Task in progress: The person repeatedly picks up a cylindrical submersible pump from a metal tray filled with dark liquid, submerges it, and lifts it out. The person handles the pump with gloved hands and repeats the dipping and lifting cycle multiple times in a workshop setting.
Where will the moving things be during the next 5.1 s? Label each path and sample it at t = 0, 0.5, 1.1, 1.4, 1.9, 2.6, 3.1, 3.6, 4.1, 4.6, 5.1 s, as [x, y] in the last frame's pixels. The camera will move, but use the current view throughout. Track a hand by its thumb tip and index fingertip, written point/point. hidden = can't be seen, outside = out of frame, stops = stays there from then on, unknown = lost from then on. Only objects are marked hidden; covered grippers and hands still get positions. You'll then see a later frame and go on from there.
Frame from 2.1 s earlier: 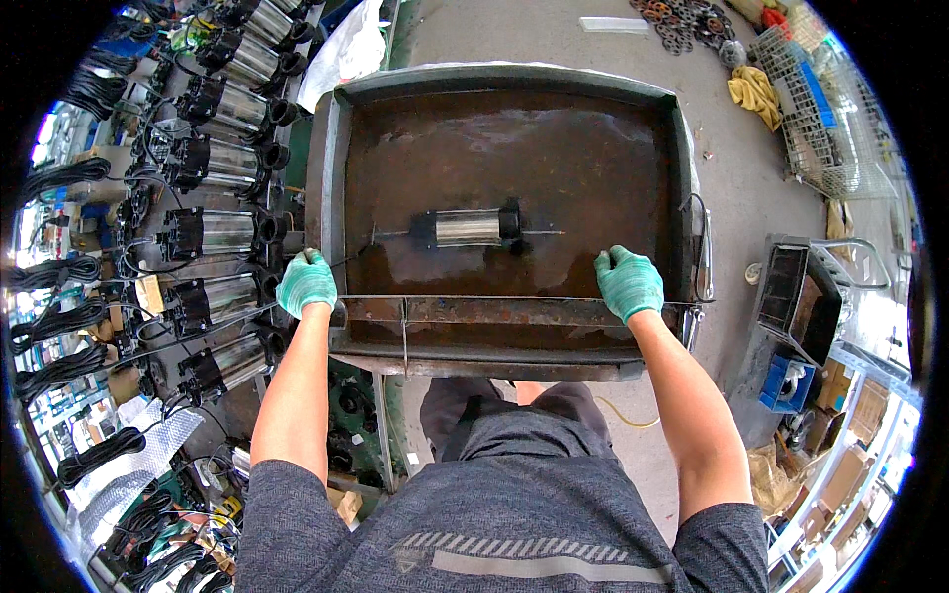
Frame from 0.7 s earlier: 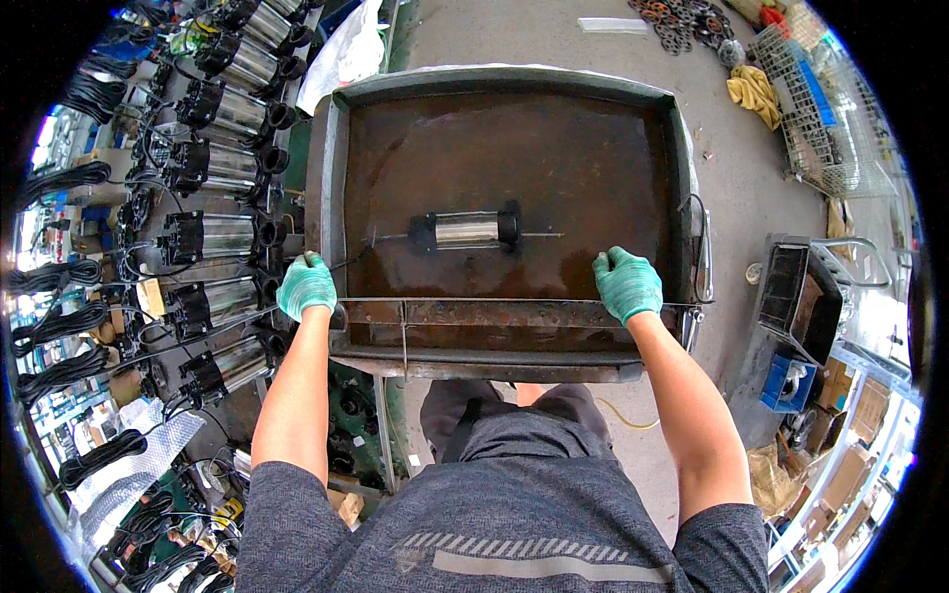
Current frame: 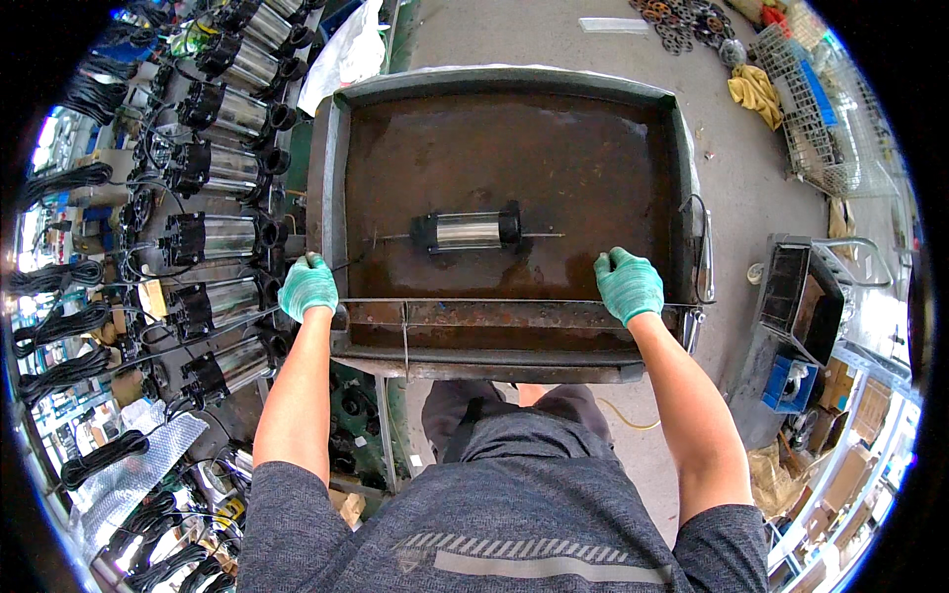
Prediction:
steel and black submersible pump: [467, 231] [467, 231] [467, 231] [487, 222] [484, 236] [476, 247] [472, 248] [458, 266] [443, 360] [460, 341] [472, 337]
thin metal rod fitting: [543, 236] [543, 236] [543, 236] [543, 228] [534, 242] [525, 262] [523, 266] [548, 305] [543, 351] [559, 339] hidden
left hand: [311, 252]/[309, 265] [311, 251]/[309, 264] [433, 224]/[427, 206] [504, 208]/[501, 210] [485, 220]/[477, 222] [469, 239]/[459, 242] [465, 243]/[457, 246] [461, 292]/[433, 314] [524, 371]/[496, 378] [496, 372]/[481, 345] [356, 348]/[361, 325]
right hand: [604, 256]/[613, 265] [605, 256]/[613, 265] [602, 258]/[609, 270] [603, 257]/[606, 268] [600, 258]/[602, 266] [601, 258]/[602, 267] [599, 256]/[602, 264] [576, 304]/[580, 283] [562, 354]/[561, 345] [571, 345]/[570, 333] [508, 333]/[513, 317]

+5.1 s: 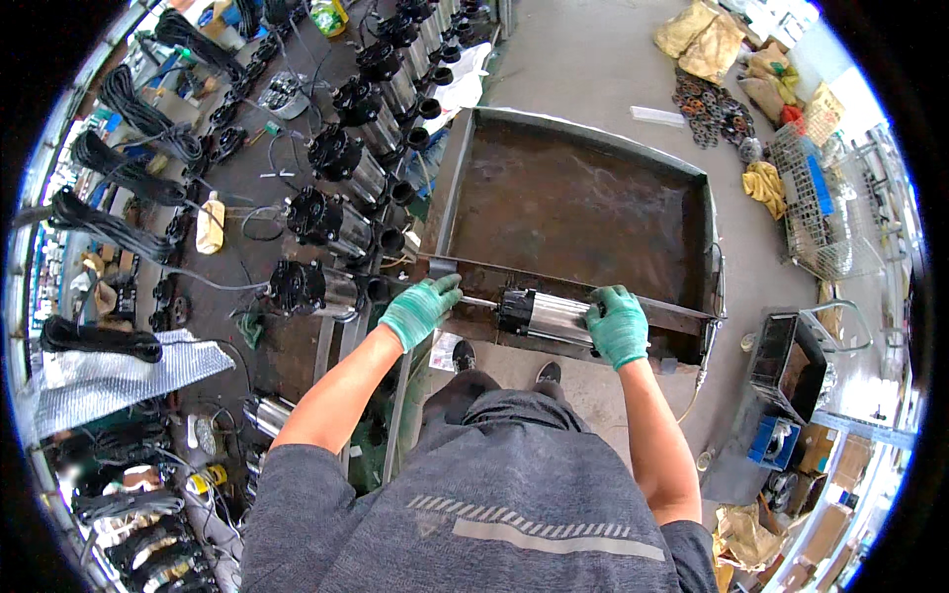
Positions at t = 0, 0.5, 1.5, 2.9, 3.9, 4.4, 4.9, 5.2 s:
thin metal rod fitting: hidden hidden hidden [644, 341] [643, 341] [649, 343] [623, 338] [616, 336]
left hand: [444, 315]/[457, 294] [463, 287]/[462, 295] [456, 287]/[460, 293] [451, 296]/[454, 295] [418, 285]/[404, 278] [464, 300]/[460, 286] [505, 344]/[513, 288] [502, 341]/[512, 286]
right hand: [591, 309]/[596, 298] [595, 301]/[598, 300] [590, 302]/[595, 300] [588, 303]/[592, 303] [589, 303]/[593, 302] [586, 302]/[590, 300] [632, 323]/[634, 330] [623, 318]/[619, 346]

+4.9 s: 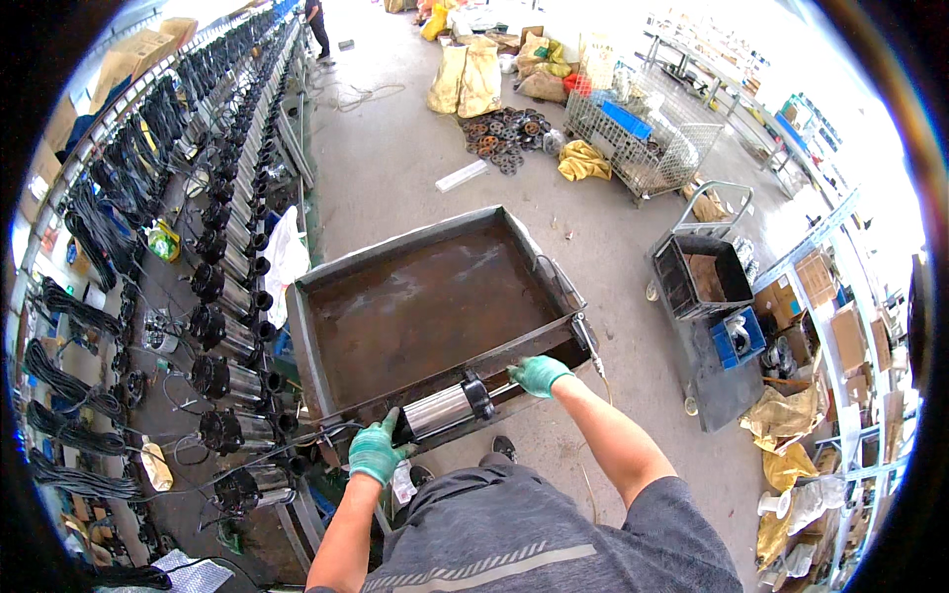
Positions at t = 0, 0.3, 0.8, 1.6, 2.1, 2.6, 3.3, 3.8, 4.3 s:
steel and black submersible pump: [440, 411] [435, 412] [438, 411] [438, 411] [436, 412] [436, 411] [436, 410] [503, 383] [533, 369]
thin metal rod fitting: [504, 388] [499, 391] [497, 392] [498, 392] [496, 391] [495, 391] [510, 372] [578, 345] [578, 334]
left hand: [414, 453]/[393, 407] [411, 452]/[392, 406] [409, 451]/[391, 406] [408, 451]/[392, 406] [408, 450]/[390, 405] [410, 450]/[391, 406] [397, 432]/[377, 402] [320, 398]/[334, 363] [414, 413]/[407, 369]
right hand: [505, 372]/[515, 374] [499, 372]/[512, 394] [511, 396]/[512, 392] [509, 389]/[500, 389] [513, 399]/[505, 396] [501, 387]/[489, 382] [523, 372]/[517, 367] [587, 356]/[584, 350] [570, 356]/[572, 350]

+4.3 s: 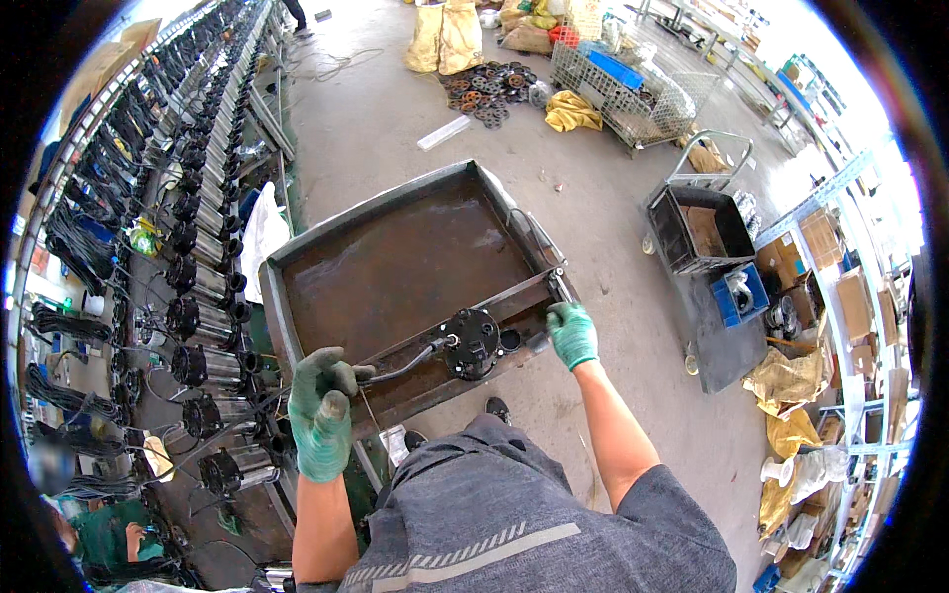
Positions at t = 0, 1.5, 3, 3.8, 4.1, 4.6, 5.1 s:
steel and black submersible pump: [474, 342] [461, 344] [262, 555] [271, 540] stops
steel and black submersible pump: [242, 468] [242, 468] [242, 468] [237, 464] [262, 470] [396, 392] [414, 379]
left hand: [337, 396]/[339, 348] [287, 409]/[303, 384] [163, 577]/[165, 569] [200, 481]/[211, 464] [224, 478]/[231, 465] [309, 416]/[330, 417] [349, 411]/[355, 422]
right hand: [550, 317]/[552, 310] [504, 329]/[501, 317] [291, 523]/[293, 527] [346, 439]/[349, 437] [363, 427]/[363, 417] [433, 371]/[425, 356] [429, 361]/[436, 335]

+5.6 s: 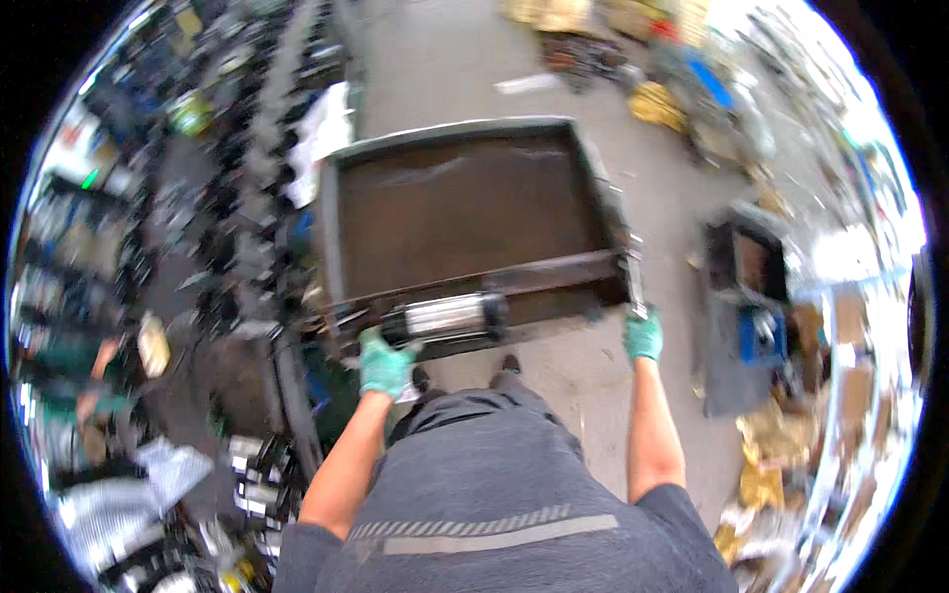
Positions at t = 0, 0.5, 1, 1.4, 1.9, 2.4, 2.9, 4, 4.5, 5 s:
steel and black submersible pump: [445, 319] [463, 310] [444, 316] [444, 318] [441, 318] [441, 315] [441, 314] [442, 315] [439, 317] [435, 319]
thin metal rod fitting: [635, 289] [587, 299] [526, 312] [520, 315] stops
right hand: [632, 312]/[639, 307] [637, 292]/[633, 293] [547, 311]/[541, 306] [526, 304]/[525, 306] [529, 302]/[528, 307] [528, 291]/[522, 303] [526, 299]/[518, 304] [518, 310]/[517, 303] [531, 324]/[523, 301] [605, 298]/[620, 289]

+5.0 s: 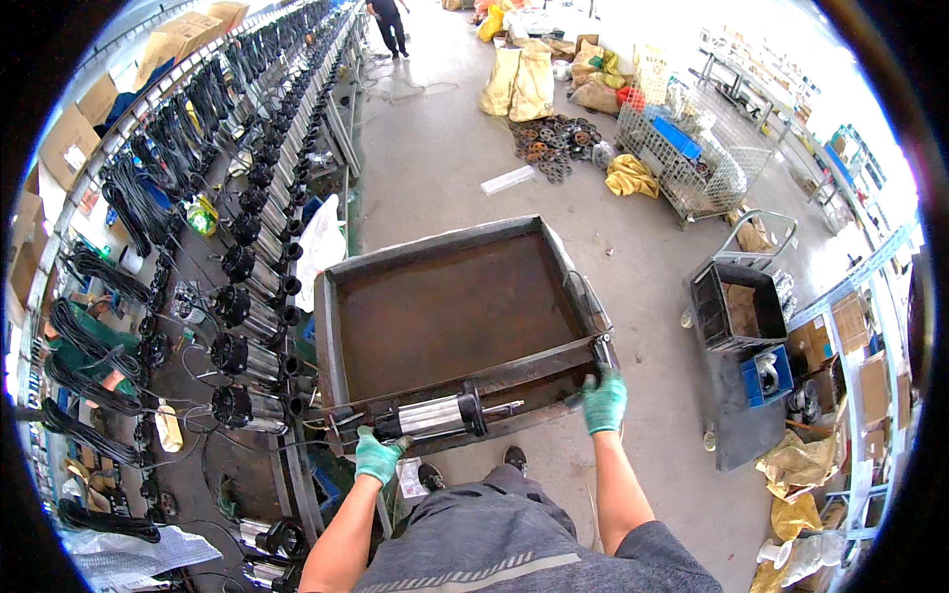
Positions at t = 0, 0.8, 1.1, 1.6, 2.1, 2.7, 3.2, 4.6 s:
air inflator gun with hose: [607, 360] [585, 409] [542, 422] [540, 421] [550, 423] [617, 358] [602, 366] [602, 366]
left hand: [410, 441]/[377, 429] [407, 441]/[377, 428] [408, 439]/[375, 425] [410, 441]/[376, 428] [411, 440]/[376, 426] [414, 439]/[381, 427] [349, 435]/[343, 414] [356, 422]/[361, 422]
right hand: [584, 382]/[597, 370] [564, 380]/[563, 382] [533, 390]/[528, 396] [529, 388]/[529, 398] [538, 397]/[538, 394] [607, 340]/[611, 344] [467, 376]/[470, 369] [479, 374]/[488, 375]

